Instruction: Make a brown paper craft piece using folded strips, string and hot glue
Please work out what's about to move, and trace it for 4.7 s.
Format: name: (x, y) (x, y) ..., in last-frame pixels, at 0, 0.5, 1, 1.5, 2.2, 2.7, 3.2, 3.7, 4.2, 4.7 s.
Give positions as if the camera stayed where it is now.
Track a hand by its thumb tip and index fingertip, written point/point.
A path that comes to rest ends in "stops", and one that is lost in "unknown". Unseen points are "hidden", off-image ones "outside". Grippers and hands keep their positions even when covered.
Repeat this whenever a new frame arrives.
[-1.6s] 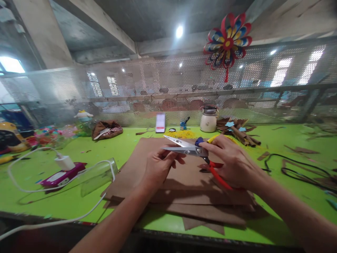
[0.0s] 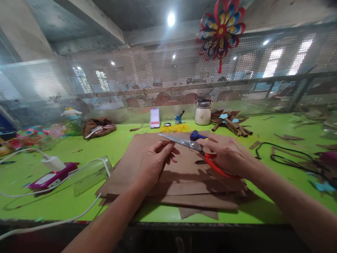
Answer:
red and yellow handled scissors: (201, 149) (203, 147) (204, 151) (204, 160) stops
folded brown paper strip: (169, 153) (166, 157) (168, 160) (171, 153) (168, 148) (160, 147) (161, 142) (156, 144) (157, 149) (160, 155)
left hand: (174, 145)/(176, 146) (172, 144)/(175, 141) (171, 145)/(177, 140) (168, 141)/(168, 140) (168, 143)/(166, 143) (153, 133)/(154, 135) (158, 136)/(168, 136) (156, 137)/(160, 137) (159, 142)/(162, 143) (162, 145)/(165, 147)
right hand: (202, 152)/(196, 145) (206, 149)/(203, 143) (201, 152)/(194, 149) (169, 164)/(166, 154) (167, 151)/(165, 155) (166, 160)/(167, 170) (170, 155)/(167, 167) (169, 162)/(170, 180) (182, 135)/(187, 142) (172, 129)/(173, 127)

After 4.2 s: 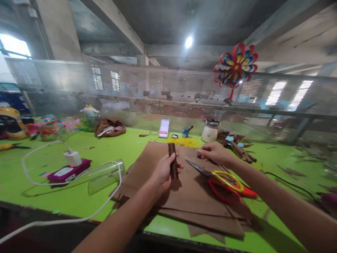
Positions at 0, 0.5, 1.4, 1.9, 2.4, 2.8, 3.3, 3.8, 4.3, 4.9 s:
folded brown paper strip: (173, 161) (175, 167) (180, 171) (181, 169) (183, 170) (185, 171) (181, 170) (183, 174) (182, 172) (181, 172)
yellow string: hidden (178, 143) (187, 145) (190, 156) (185, 161) (184, 150) (179, 166) (186, 155) (180, 173) (179, 179)
left hand: (176, 154)/(178, 156) (178, 158)/(180, 160) (185, 166)/(185, 167) (187, 167)/(187, 167) (189, 166)/(191, 170) (185, 162)/(191, 171) (184, 166)/(183, 169) (187, 171)/(190, 171) (187, 171)/(186, 173) (181, 166)/(187, 167)
right hand: (197, 152)/(200, 159) (181, 141)/(182, 139) (191, 140)/(192, 142) (196, 159)/(195, 159) (192, 165)/(190, 166) (190, 149)/(189, 149) (183, 179)/(182, 181) (195, 157)/(193, 158) (185, 181)/(182, 182) (182, 198)/(182, 206)

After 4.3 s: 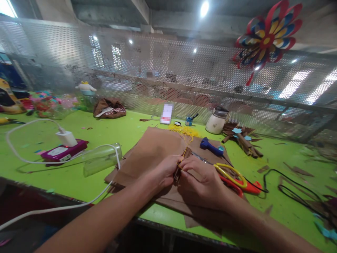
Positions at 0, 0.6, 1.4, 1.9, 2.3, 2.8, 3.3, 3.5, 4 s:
folded brown paper strip: (182, 163) (181, 162) (179, 160) (179, 159) (179, 158) (183, 154) (184, 155) (185, 155) (185, 150)
yellow string: (180, 164) (179, 170) (174, 180) (173, 183) (172, 196) (171, 190) (171, 189) (171, 188) (173, 185)
left hand: (188, 162)/(187, 164) (181, 156)/(188, 157) (180, 153)/(185, 156) (181, 152)/(186, 154) (181, 152)/(186, 154) (184, 152)/(187, 160) (190, 154)/(188, 158) (191, 155)/(190, 157) (189, 152)/(191, 156)
right hand: (185, 174)/(181, 176) (180, 191)/(180, 200) (175, 201)/(177, 208) (177, 218)/(179, 226) (182, 237)/(173, 237) (190, 153)/(181, 141) (190, 149)/(186, 145) (188, 148)/(187, 149) (197, 138)/(192, 144)

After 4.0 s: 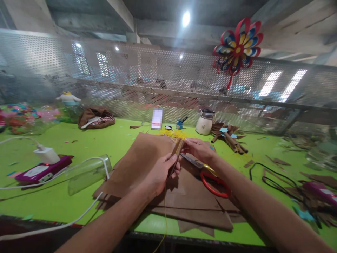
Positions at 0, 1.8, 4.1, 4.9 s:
folded brown paper strip: (175, 155) (139, 139) hidden (175, 153)
yellow string: (165, 193) (155, 154) (161, 174) (170, 183)
left hand: (179, 157)/(181, 160) (144, 138)/(146, 139) unknown
right hand: (185, 142)/(182, 149) (182, 141)/(183, 141) (200, 155)/(193, 155) (206, 148)/(202, 148)

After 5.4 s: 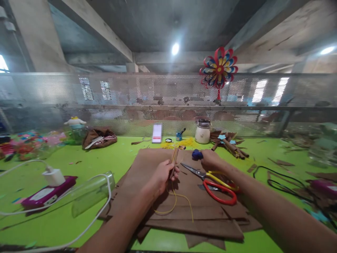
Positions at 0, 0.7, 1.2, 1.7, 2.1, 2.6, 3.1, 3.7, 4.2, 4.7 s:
folded brown paper strip: (173, 162) (170, 164) (173, 171) (174, 170) (175, 170) stops
yellow string: (174, 193) (174, 195) (179, 203) stops
blue hot glue gun: (199, 155) (205, 150) (201, 163) (202, 162) (204, 160) (205, 158) (205, 158) (202, 161) (206, 157) (206, 157)
left hand: (175, 165)/(178, 164) (172, 163)/(174, 162) (176, 172)/(178, 173) (177, 173)/(180, 172) (178, 174)/(179, 174) (179, 175)/(182, 176) (179, 175)/(181, 177) (177, 173)/(180, 174) (179, 174)/(181, 176) (180, 175)/(181, 180)
right hand: (203, 160)/(202, 157) (205, 156)/(202, 162) (204, 168)/(201, 179) (203, 166)/(201, 176) (205, 164)/(204, 174) (205, 163)/(206, 172) (205, 163)/(206, 174) (203, 166)/(205, 179) (207, 161)/(202, 164) (209, 161)/(205, 165)

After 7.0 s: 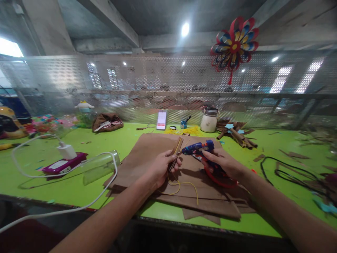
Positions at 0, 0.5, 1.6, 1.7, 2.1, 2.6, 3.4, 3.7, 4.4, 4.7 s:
blue hot glue gun: (202, 148) (201, 149) (212, 138) (214, 137) (212, 138) (208, 142) (206, 146) (206, 147) (218, 136) (205, 137)
left hand: (179, 156)/(181, 158) (178, 157)/(181, 156) (181, 157)/(184, 154) (181, 157)/(183, 154) (181, 157)/(184, 154) (181, 156)/(183, 154) (178, 157)/(182, 157) (179, 158)/(182, 156) (176, 157)/(181, 152) (174, 157)/(178, 151)
right hand: (203, 153)/(206, 166) (203, 154)/(205, 165) (213, 141)/(208, 146) (215, 141)/(208, 145) (213, 142)/(208, 146) (209, 147)/(205, 152) (207, 151)/(205, 158) (207, 153)/(203, 160) (213, 138)/(214, 143) (206, 143)/(206, 140)

